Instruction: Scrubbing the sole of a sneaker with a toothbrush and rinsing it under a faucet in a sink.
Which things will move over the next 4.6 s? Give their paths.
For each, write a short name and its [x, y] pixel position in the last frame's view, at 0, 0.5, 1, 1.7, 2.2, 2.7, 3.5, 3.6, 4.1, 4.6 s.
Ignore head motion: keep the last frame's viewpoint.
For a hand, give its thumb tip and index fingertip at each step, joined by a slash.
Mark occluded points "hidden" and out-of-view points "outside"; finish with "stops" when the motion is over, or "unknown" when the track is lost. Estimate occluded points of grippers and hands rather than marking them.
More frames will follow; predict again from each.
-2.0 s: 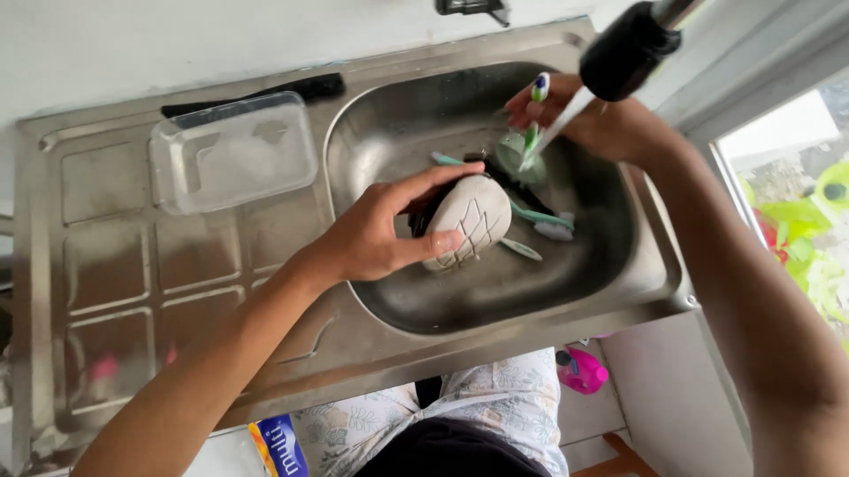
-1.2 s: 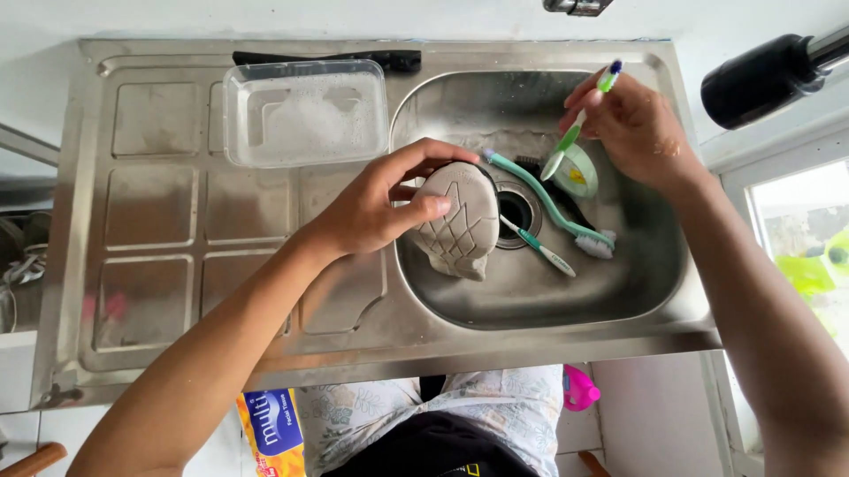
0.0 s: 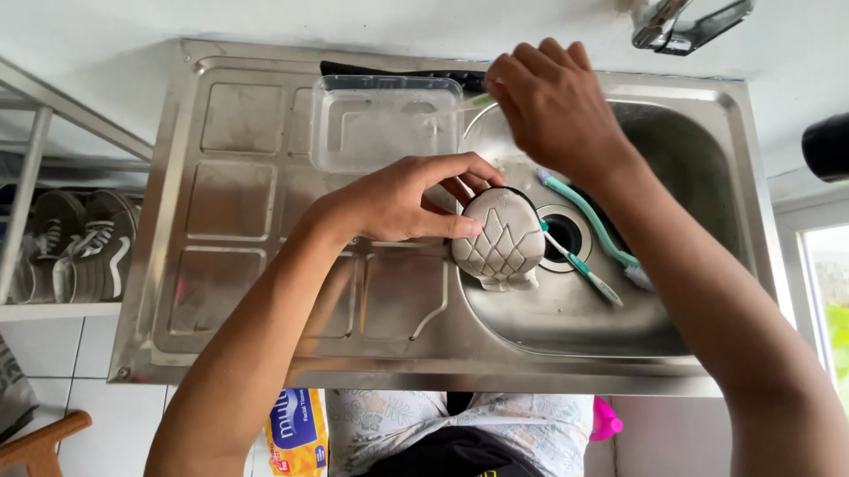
black sneaker with white sole: [499, 238] [521, 220] [553, 183] [545, 174] [541, 182] [535, 184] [534, 185] [537, 185] stops
white and lime-green toothbrush: [480, 101] [603, 139] [601, 142] [590, 186] [574, 242] [593, 216] [589, 216] [603, 200] stops
left hand: [476, 230]/[499, 190] [511, 200]/[506, 155] [542, 220]/[515, 192] [537, 182]/[512, 182] [529, 194]/[521, 135] [537, 197]/[530, 147] [552, 204]/[536, 156] stops
right hand: [489, 88]/[501, 92] [614, 144]/[604, 173] [608, 171]/[584, 193] [604, 195]/[585, 214] [595, 231]/[590, 234] [612, 191]/[610, 197] [593, 199]/[598, 201] [625, 171]/[630, 173] stops

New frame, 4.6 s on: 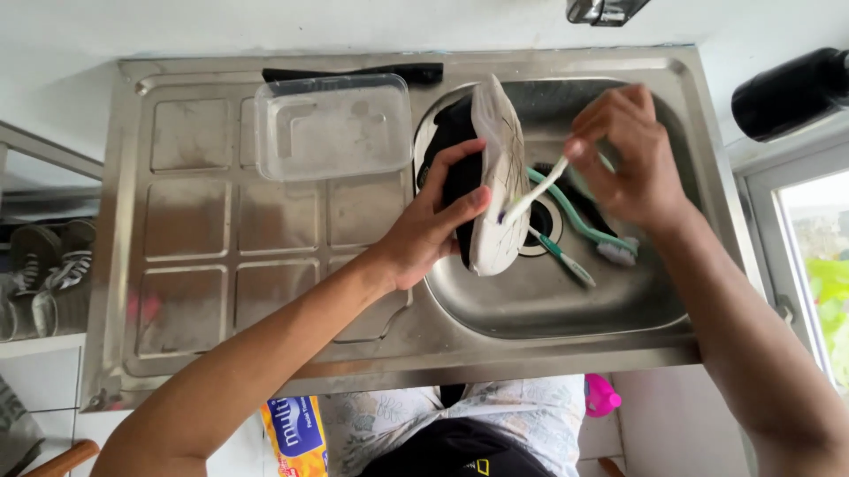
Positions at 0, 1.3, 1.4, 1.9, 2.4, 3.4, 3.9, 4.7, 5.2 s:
white and lime-green toothbrush: [552, 176] [548, 179] [518, 222] [522, 218] [540, 191] [555, 178] [563, 165] [559, 171] [566, 159]
right hand: [566, 148]/[576, 152] [564, 149]/[571, 157] [521, 194]/[534, 196] [528, 190]/[537, 189] [553, 162]/[562, 172] [569, 153]/[578, 160] [580, 131]/[588, 144] [572, 144]/[579, 154] [580, 130]/[588, 141]

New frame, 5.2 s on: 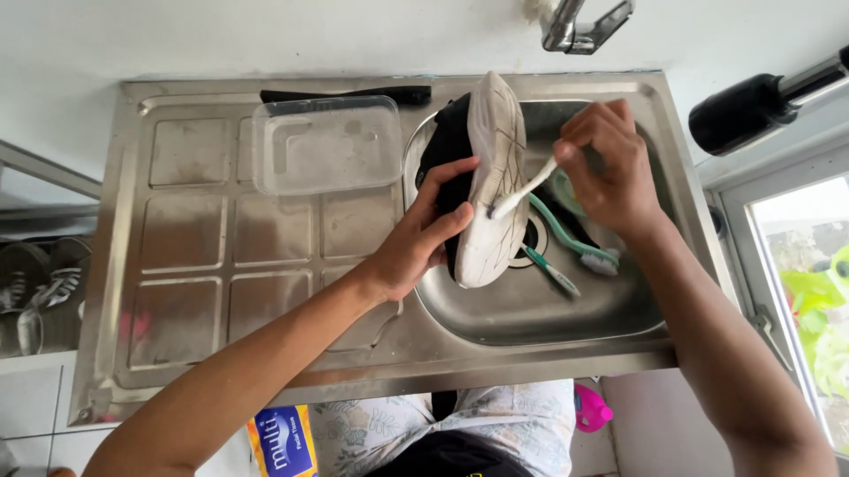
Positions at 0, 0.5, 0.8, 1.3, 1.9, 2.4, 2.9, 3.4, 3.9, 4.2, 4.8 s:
black sneaker with white sole: [480, 178] [487, 178] [478, 172] [476, 160] [470, 156] [452, 139] [457, 136] [454, 139] [458, 143] [459, 144] [463, 148]
white and lime-green toothbrush: [544, 174] [547, 180] [547, 173] [541, 174] [528, 187] [526, 182] [524, 185] [540, 175] [545, 178] [547, 181] [540, 183]
left hand: [469, 207]/[476, 161] [471, 211]/[479, 165] [464, 206]/[470, 159] [466, 202]/[467, 156] [471, 203]/[468, 153] [464, 209]/[452, 155] [466, 207]/[455, 151] [467, 205]/[456, 151] [465, 204]/[455, 151] [465, 206]/[457, 156] [471, 204]/[463, 155]
right hand: [556, 147]/[564, 157] [560, 155]/[570, 161] [560, 144]/[569, 154] [559, 149]/[561, 157] [531, 169]/[539, 177] [531, 159]/[542, 168] [533, 162]/[544, 169] [543, 158]/[553, 159] [547, 162]/[561, 162] [547, 165]/[557, 168] [543, 168]/[549, 167]

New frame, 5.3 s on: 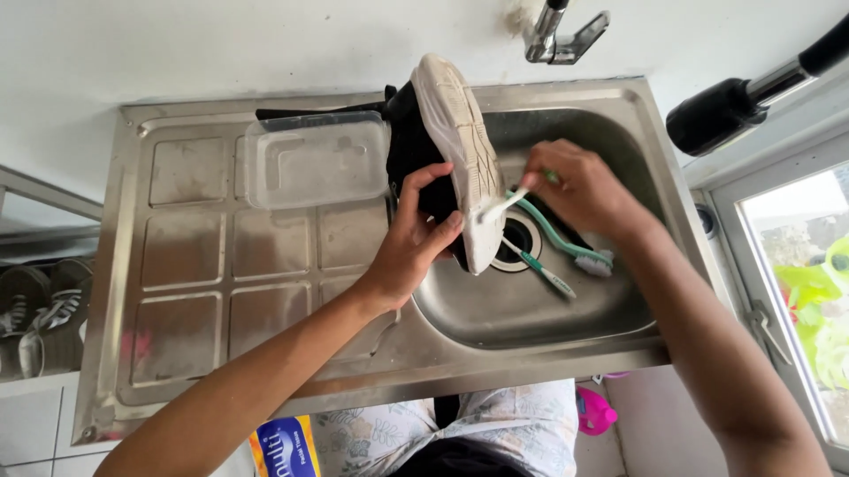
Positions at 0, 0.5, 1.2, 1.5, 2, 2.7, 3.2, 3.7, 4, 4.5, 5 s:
black sneaker with white sole: [447, 156] [449, 156] [446, 158] [444, 157] [460, 170] [445, 168] [474, 132] [447, 166] [445, 174] [459, 192] [461, 191]
white and lime-green toothbrush: [519, 195] [526, 192] [507, 199] [514, 199] [536, 176] [517, 202] [570, 161] [545, 191] [512, 229] [540, 229] [521, 266]
left hand: [457, 212]/[448, 166] [463, 216]/[454, 168] [457, 210]/[447, 164] [451, 205]/[444, 159] [455, 207]/[453, 164] [471, 212]/[457, 159] [476, 204]/[415, 176] [493, 222]/[466, 201] [487, 216]/[468, 214] [489, 237]/[481, 218] [495, 235]/[465, 208]
right hand: [520, 180]/[531, 177] [523, 178]/[534, 181] [505, 182]/[514, 189] [514, 180]/[525, 188] [539, 158]/[548, 162] [524, 187]/[504, 199] [513, 206]/[506, 178] [502, 230]/[500, 202] [499, 245]/[493, 222] [552, 210]/[552, 217] [524, 245]/[539, 244]

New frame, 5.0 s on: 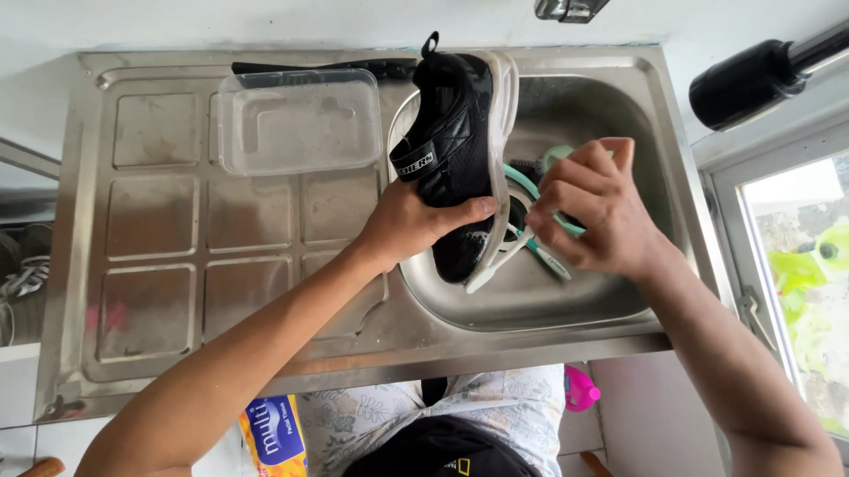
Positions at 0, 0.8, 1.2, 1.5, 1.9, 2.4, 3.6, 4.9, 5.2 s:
black sneaker with white sole: [459, 159] [466, 165] [467, 158] [461, 158] [472, 163] [478, 169] [461, 154] [453, 158] [446, 154]
white and lime-green toothbrush: [520, 242] [522, 239] [538, 229] [534, 226] [521, 241] [524, 237] [529, 224] [554, 199] [544, 204]
left hand: [494, 208]/[463, 178] [499, 209]/[465, 184] [494, 198]/[459, 184] [489, 190]/[455, 179] [497, 210]/[462, 188] [493, 217]/[466, 193] [497, 195]/[466, 177] [484, 196]/[470, 181] [487, 185]/[451, 172]
right hand: [525, 220]/[540, 220] [532, 227]/[540, 221] [552, 203]/[567, 205] [559, 199]/[571, 200] [536, 225]/[545, 216] [537, 200]/[553, 205] [545, 192]/[568, 188] [575, 149]/[599, 172] [567, 182]/[557, 169]

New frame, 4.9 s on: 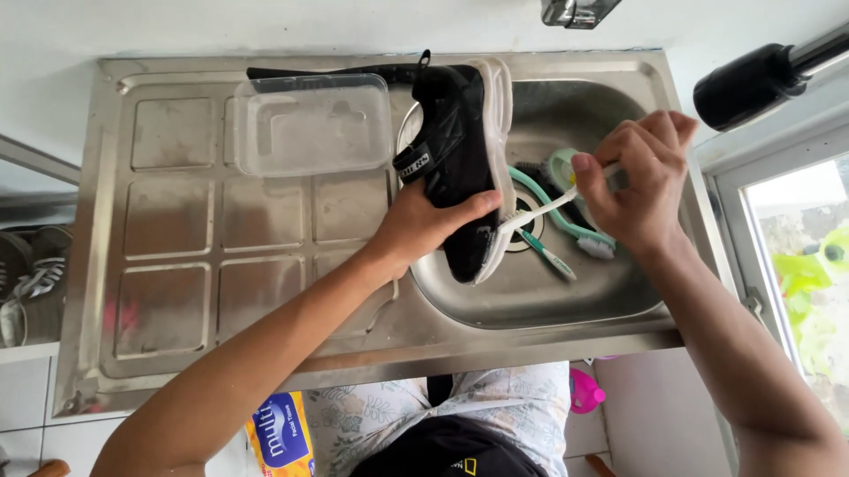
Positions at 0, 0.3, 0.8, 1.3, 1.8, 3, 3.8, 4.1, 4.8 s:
black sneaker with white sole: [462, 162] [455, 157] [463, 159] [455, 147] [453, 144] [443, 134] stops
white and lime-green toothbrush: [560, 201] [550, 206] [528, 241] [525, 242] [538, 226] [535, 222] [537, 221] [526, 221] [548, 185]
left hand: [493, 198]/[477, 184] [496, 187]/[459, 176] [496, 196]/[468, 184] [490, 198]/[463, 185] [491, 186]/[461, 164] [481, 170]/[456, 164] [485, 186]/[461, 169] [492, 194]/[457, 183] [489, 185]/[463, 185]
right hand: [580, 153]/[603, 175] [572, 185]/[563, 172] [537, 214]/[553, 218] [533, 221]/[550, 224] [552, 203]/[567, 207] [553, 199]/[562, 201] [556, 191]/[556, 192] [538, 197]/[548, 194] [573, 157]/[573, 162]

